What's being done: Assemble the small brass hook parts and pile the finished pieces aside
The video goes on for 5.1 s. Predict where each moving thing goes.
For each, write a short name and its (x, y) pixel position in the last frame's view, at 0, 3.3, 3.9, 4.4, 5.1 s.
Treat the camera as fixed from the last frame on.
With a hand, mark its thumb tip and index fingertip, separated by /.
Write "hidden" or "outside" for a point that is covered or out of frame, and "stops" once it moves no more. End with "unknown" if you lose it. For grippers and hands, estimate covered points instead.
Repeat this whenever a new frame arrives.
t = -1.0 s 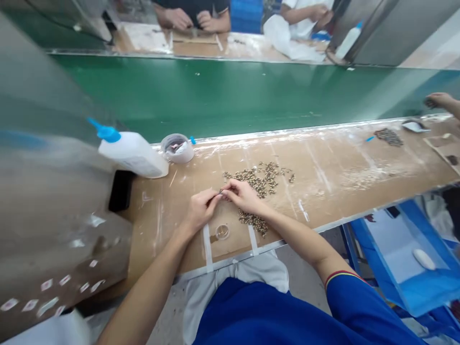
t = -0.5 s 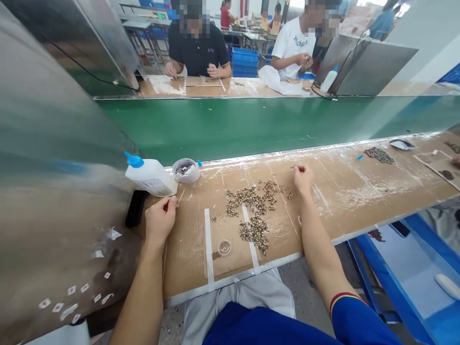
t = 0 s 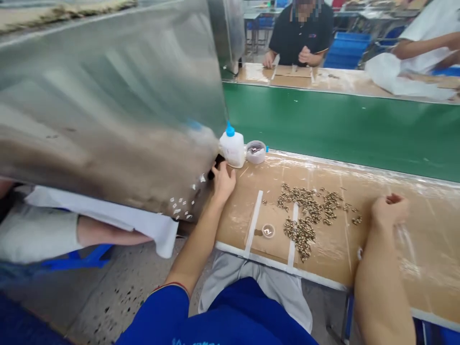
small metal hook piece: hidden (220, 240) (260, 234) (259, 238) (256, 244)
left hand: (231, 171)/(227, 163) (222, 239)/(221, 239) (260, 237)/(263, 235) (259, 242)/(263, 238) (259, 246)/(257, 245)
right hand: (376, 198)/(385, 193) (363, 210)/(363, 219) (348, 237)/(346, 234) (268, 225)/(269, 222) (269, 228)/(267, 232)

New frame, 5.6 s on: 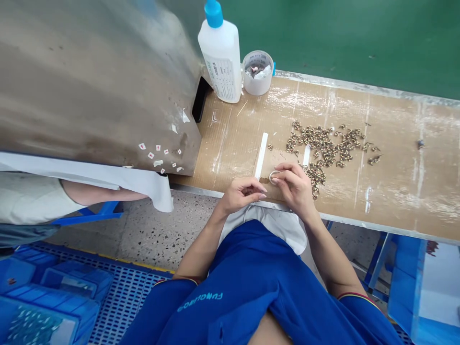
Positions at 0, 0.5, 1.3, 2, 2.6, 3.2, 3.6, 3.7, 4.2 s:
thin wooden glue stick: (274, 178) (275, 178) (275, 191) (274, 193) (285, 185) (277, 178) stops
right hand: (275, 178)/(271, 182) (277, 176)/(275, 182) (280, 188)/(277, 193) (277, 190)/(273, 196) (292, 184)/(287, 189) (298, 167)/(293, 164) (302, 154)/(292, 153) (301, 154)/(292, 154) (300, 148)/(297, 152)

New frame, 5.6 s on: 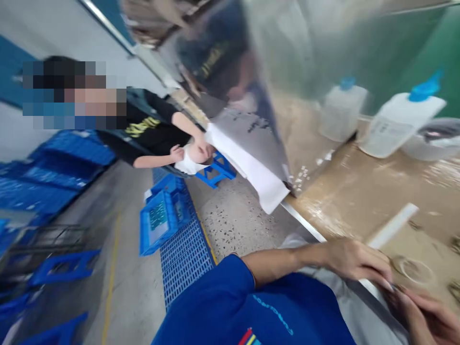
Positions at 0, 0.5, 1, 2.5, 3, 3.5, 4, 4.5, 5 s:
small metal hook piece: hidden hidden hidden hidden hidden hidden (339, 242) (390, 274) (387, 272)
left hand: (383, 291)/(382, 290) (381, 309)/(380, 294) (387, 286)/(386, 288) unknown

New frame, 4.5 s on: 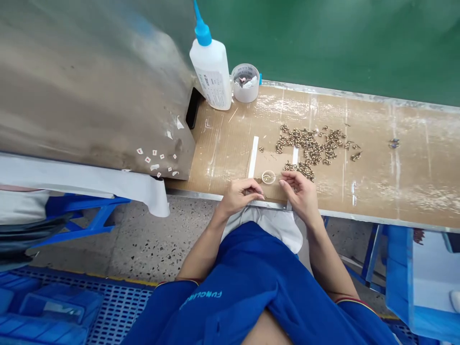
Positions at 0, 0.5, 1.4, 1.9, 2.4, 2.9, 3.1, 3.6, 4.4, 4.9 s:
tiny brass cap: (262, 149) (262, 149) (262, 149) (262, 149) (262, 149) (262, 149) (262, 149) (260, 149) (272, 191) (268, 192)
right hand: (279, 180)/(279, 176) (267, 176)/(266, 179) (276, 173)/(276, 180) (274, 180)/(273, 185) (271, 182)/(271, 187) (280, 175)/(279, 179) (273, 176)/(272, 175) (262, 150)/(258, 152) (271, 192)/(272, 191) (267, 193)/(268, 193)

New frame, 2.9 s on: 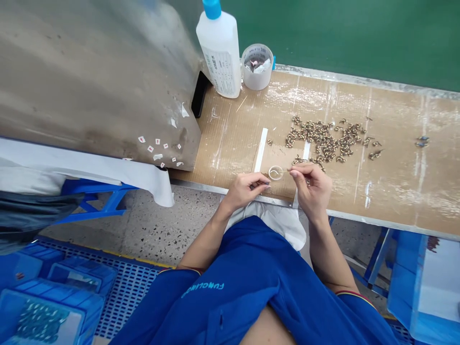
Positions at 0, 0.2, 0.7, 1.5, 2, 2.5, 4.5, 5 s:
thin wooden glue stick: (284, 172) (273, 174) stops
small metal hook piece: (268, 184) (266, 185) (268, 184) (271, 190) (272, 190) (272, 190) (458, 166) (458, 167)
tiny brass cap: (270, 143) (270, 143) (268, 142) (278, 188) (274, 189) (273, 189) hidden hidden
left hand: (269, 186)/(269, 186) (270, 186)/(269, 186) (268, 185)/(268, 186) (274, 190)/(267, 195) stops
right hand: (288, 171)/(287, 176) (281, 171)/(279, 171) (270, 143)/(265, 145) (277, 188)/(278, 187) (272, 189)/(273, 189) (272, 191)/(273, 194) (444, 165)/(448, 168) (416, 180)/(407, 182)

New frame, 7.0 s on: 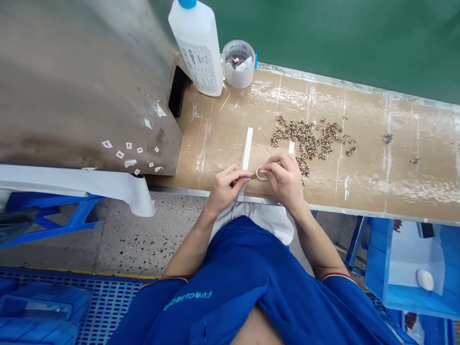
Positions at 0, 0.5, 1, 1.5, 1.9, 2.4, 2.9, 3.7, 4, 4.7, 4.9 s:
left hand: (249, 178)/(254, 178) (255, 184)/(255, 186) (256, 186)/(254, 189) (255, 186)/(255, 187) (252, 186)/(255, 185) (250, 187)/(255, 186) (249, 186)/(252, 185) stops
right hand: (264, 168)/(260, 174) (272, 168)/(268, 174) (266, 175)/(263, 180) (262, 178)/(259, 184) (270, 175)/(267, 178) (279, 167)/(275, 160) (278, 158)/(275, 158) (266, 174)/(265, 177) (261, 172)/(258, 176) (268, 173)/(265, 177) (264, 174)/(261, 178)

